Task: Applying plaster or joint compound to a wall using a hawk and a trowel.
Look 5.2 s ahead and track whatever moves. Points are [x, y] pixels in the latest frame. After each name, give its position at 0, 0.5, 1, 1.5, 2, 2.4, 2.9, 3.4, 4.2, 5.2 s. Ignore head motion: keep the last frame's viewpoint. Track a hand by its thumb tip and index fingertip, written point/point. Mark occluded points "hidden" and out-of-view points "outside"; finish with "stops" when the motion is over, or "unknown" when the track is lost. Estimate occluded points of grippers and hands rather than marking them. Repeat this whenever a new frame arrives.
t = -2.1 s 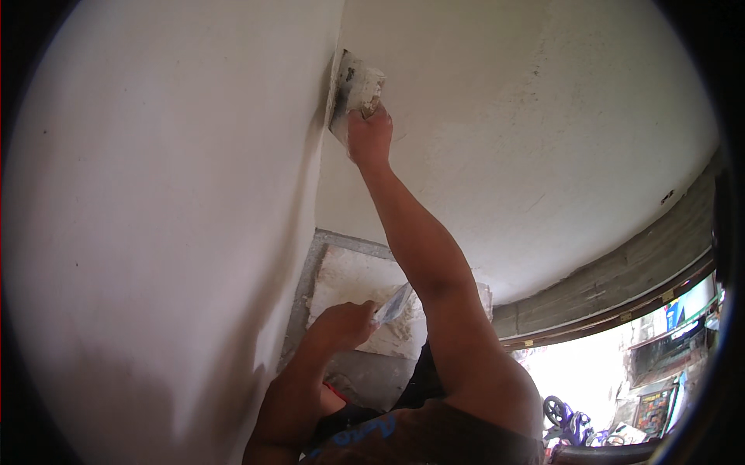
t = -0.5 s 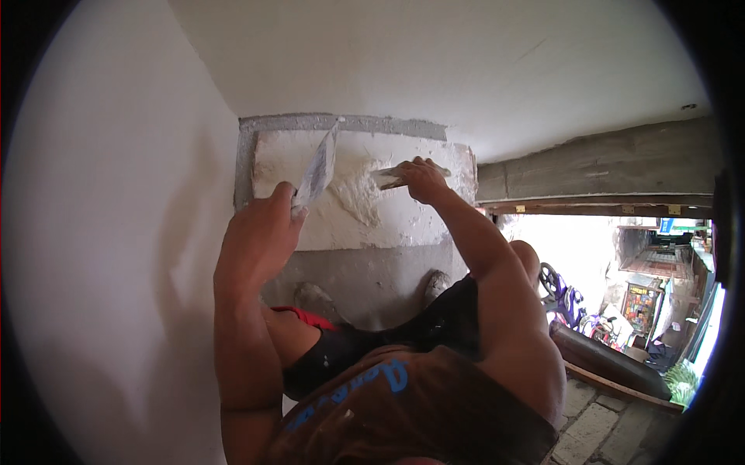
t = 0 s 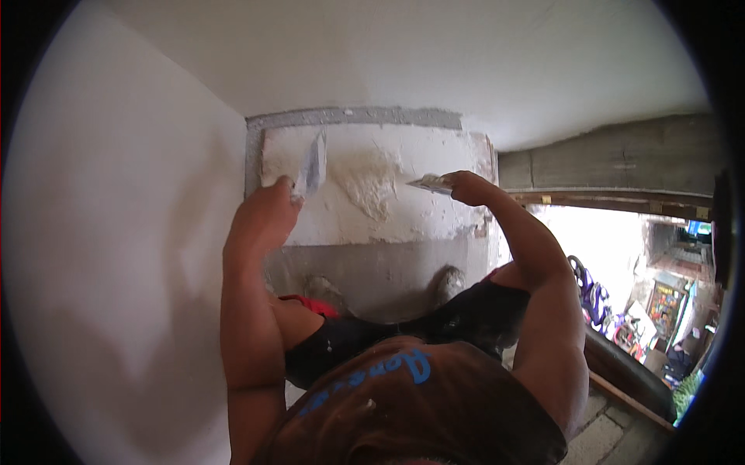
rectangular plaster-covered trowel: [436, 184] [185, 37] [119, 21] [128, 9] hidden [299, 34] [401, 113] [487, 209] [487, 208] [492, 228]
putty knife with blue handle: [309, 177] [293, 206] [290, 216] [302, 214] [294, 212] [310, 228] [236, 148] [165, 41] [248, 106] [310, 82]
left hand: [298, 201]/[284, 196] [298, 213]/[286, 208] [297, 217]/[285, 209] [307, 216]/[298, 206] [308, 216]/[299, 203] [317, 230]/[309, 219] [247, 177]/[240, 163] [180, 68]/[145, 48] [259, 129]/[237, 108] [321, 83]/[306, 75]
right hand: [454, 194]/[439, 187] [194, 65]/[197, 31] [128, 57]/[131, 22] [134, 41]/[141, 6] unknown

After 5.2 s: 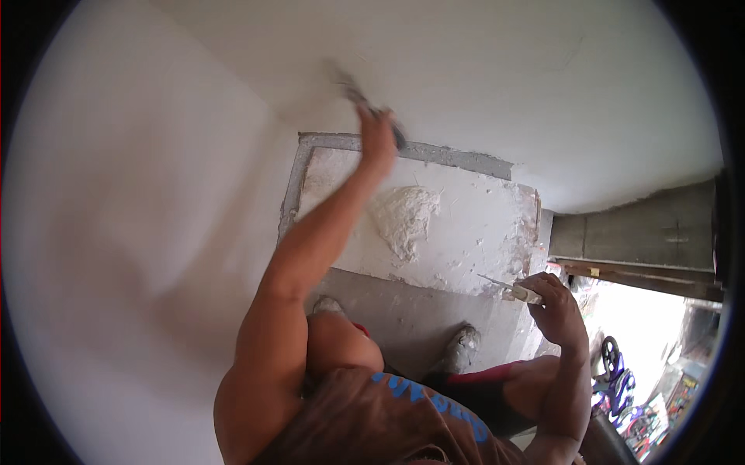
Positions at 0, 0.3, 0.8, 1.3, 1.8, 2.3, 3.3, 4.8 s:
rectangular plaster-covered trowel: [516, 291] [533, 279] [535, 271] [512, 240] [539, 155] [368, 158] [310, 121] [321, 75]
putty knife with blue handle: [365, 107] [384, 184] [348, 221] [339, 221] [333, 226] stops
left hand: [377, 110]/[364, 101] [385, 196]/[387, 188] [347, 229]/[351, 228] [353, 234]/[341, 219] [507, 174]/[510, 160] [360, 153]/[356, 153] [329, 129]/[308, 122] [339, 90]/[313, 75]
right hand: [536, 306]/[524, 288] [545, 297]/[546, 279] [543, 286]/[547, 271] [527, 254]/[524, 239] [543, 210]/[532, 194] [531, 275]/[529, 259] [517, 301]/[515, 279] [510, 315]/[512, 287]

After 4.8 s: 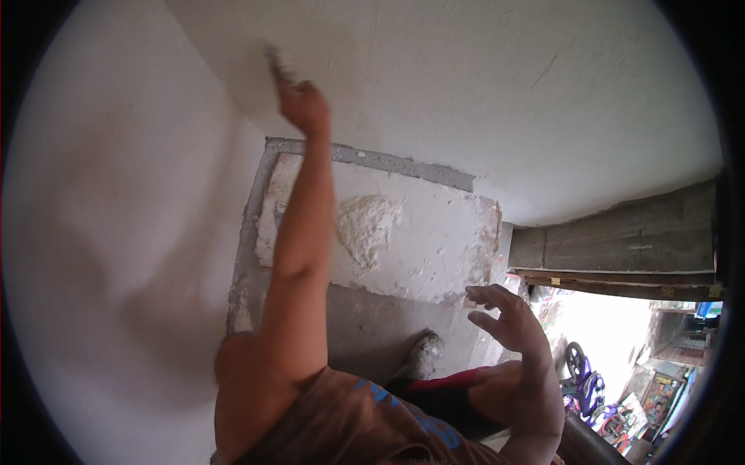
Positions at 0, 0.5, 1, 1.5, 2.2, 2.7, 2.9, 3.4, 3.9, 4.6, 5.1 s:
rectangular plaster-covered trowel: [281, 73] [332, 160] [353, 137] [286, 139] [367, 177] [405, 123] [317, 94] [321, 21] [346, 95] [419, 147] [353, 151]
left hand: [297, 90]/[272, 73] [335, 152]/[323, 149] [366, 127]/[357, 122] [303, 143]/[282, 137] [372, 174]/[356, 167] [411, 135]/[394, 120] [351, 112]/[322, 92] [335, 55]/[308, 14] [354, 110]/[360, 78] [418, 159]/[402, 140] [351, 145]/[342, 141]
right hand: [470, 317]/[471, 288] [472, 322]/[471, 293] [473, 325]/[473, 298] [475, 325]/[474, 295] [470, 324]/[468, 292] [468, 325]/[467, 297] [468, 318]/[468, 292] [458, 327]/[458, 301] [465, 328]/[464, 298] [462, 326]/[461, 298] [465, 335]/[463, 306]

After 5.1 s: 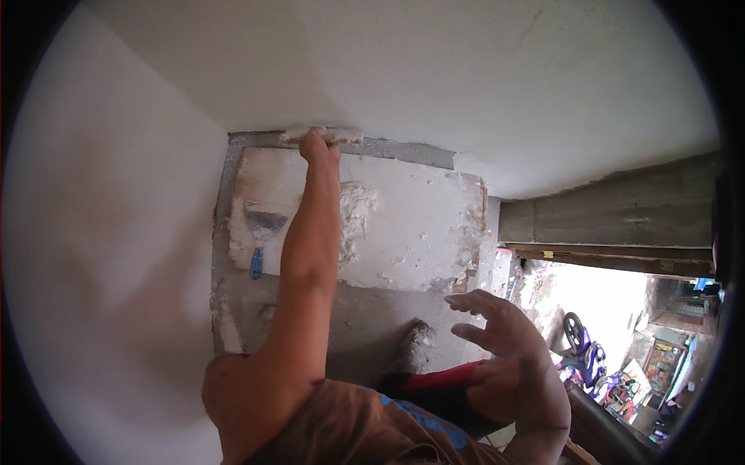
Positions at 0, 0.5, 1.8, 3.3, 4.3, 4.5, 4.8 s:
rectangular plaster-covered trowel: [321, 136] [268, 153] [322, 112] [366, 92] [366, 163] [318, 197] [177, 92]
left hand: [317, 130]/[309, 126] [286, 149]/[267, 145] [333, 125]/[316, 120] [388, 111]/[356, 92] [355, 189]/[360, 162] [311, 183]/[311, 173] [185, 107]/[171, 103]
right hand: [454, 332]/[449, 300] [466, 330]/[463, 297] [455, 344]/[452, 312] [456, 332]/[455, 302] [436, 334]/[433, 304] [423, 328]/[422, 303] [407, 320]/[407, 295]

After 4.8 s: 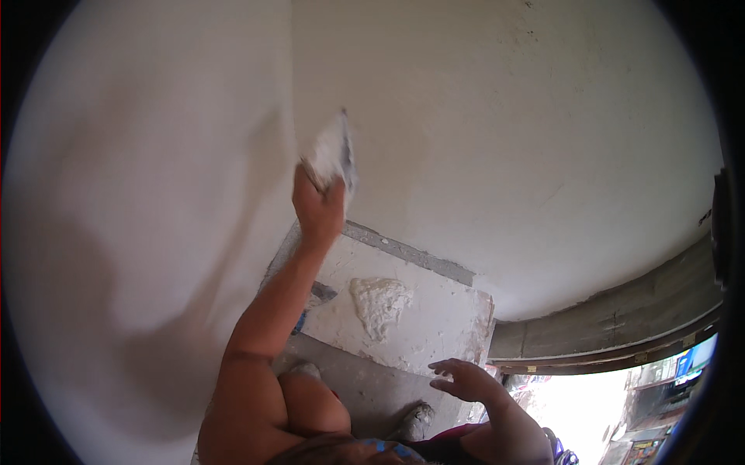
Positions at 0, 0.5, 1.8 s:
rectangular plaster-covered trowel: [334, 159] [280, 53] [265, 60]
left hand: [337, 175]/[324, 164] [293, 60]/[279, 56] [269, 90]/[281, 82]
right hand: [433, 384]/[432, 367] [442, 372]/[442, 352] [466, 375]/[466, 352]

